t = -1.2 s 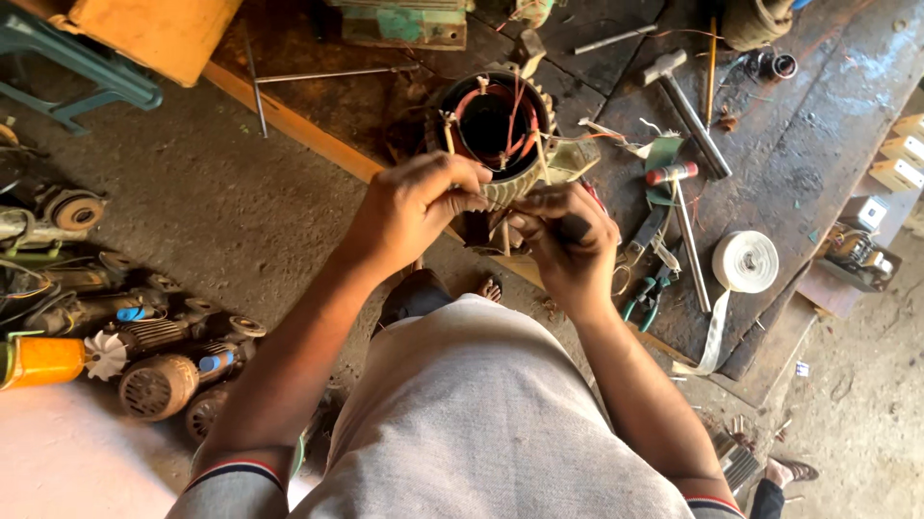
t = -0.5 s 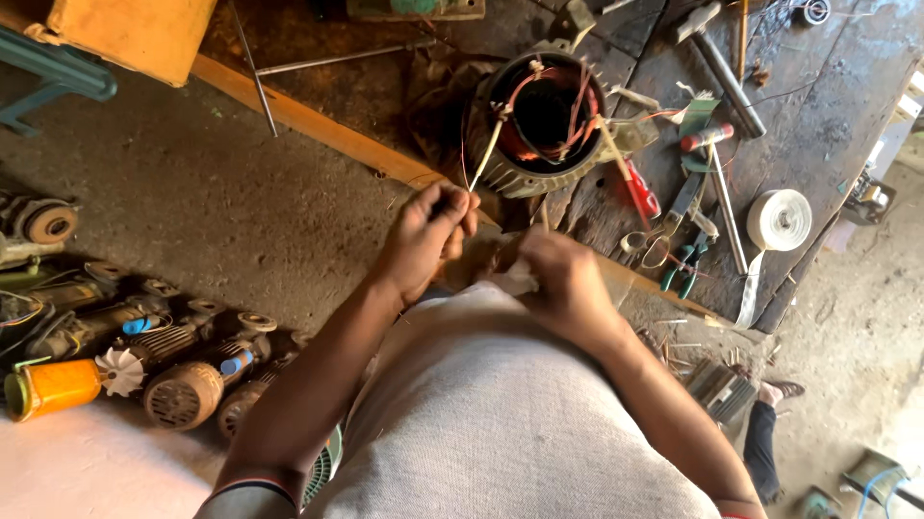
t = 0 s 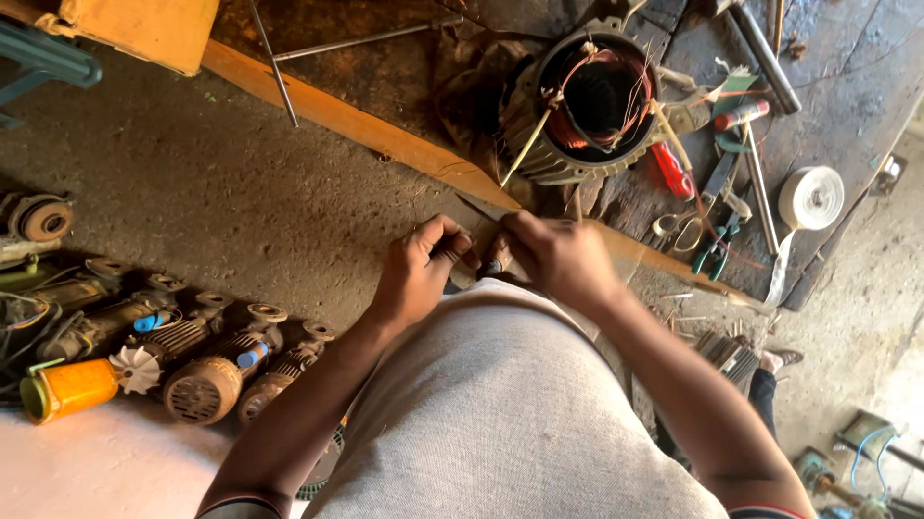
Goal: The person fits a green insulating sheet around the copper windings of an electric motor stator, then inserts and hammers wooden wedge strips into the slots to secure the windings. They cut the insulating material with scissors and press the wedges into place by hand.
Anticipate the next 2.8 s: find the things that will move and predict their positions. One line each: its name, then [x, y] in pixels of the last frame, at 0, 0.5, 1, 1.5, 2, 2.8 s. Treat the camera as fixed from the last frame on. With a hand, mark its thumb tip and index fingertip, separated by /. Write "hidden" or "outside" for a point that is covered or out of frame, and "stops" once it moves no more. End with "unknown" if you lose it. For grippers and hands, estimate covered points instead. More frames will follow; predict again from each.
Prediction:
knife with dark handle: [487, 213] [473, 210] [493, 217] [557, 181] [532, 203] [513, 234]
left hand: [468, 240]/[465, 242] [457, 239]/[453, 240] [481, 248]/[477, 251] [507, 255]/[504, 248] [489, 259]/[493, 241] [494, 249]/[495, 243]
right hand: [508, 232]/[514, 222] [498, 231]/[501, 217] [517, 225]/[518, 213] [557, 221]/[563, 204] [529, 227]/[527, 214] [529, 239]/[525, 226]

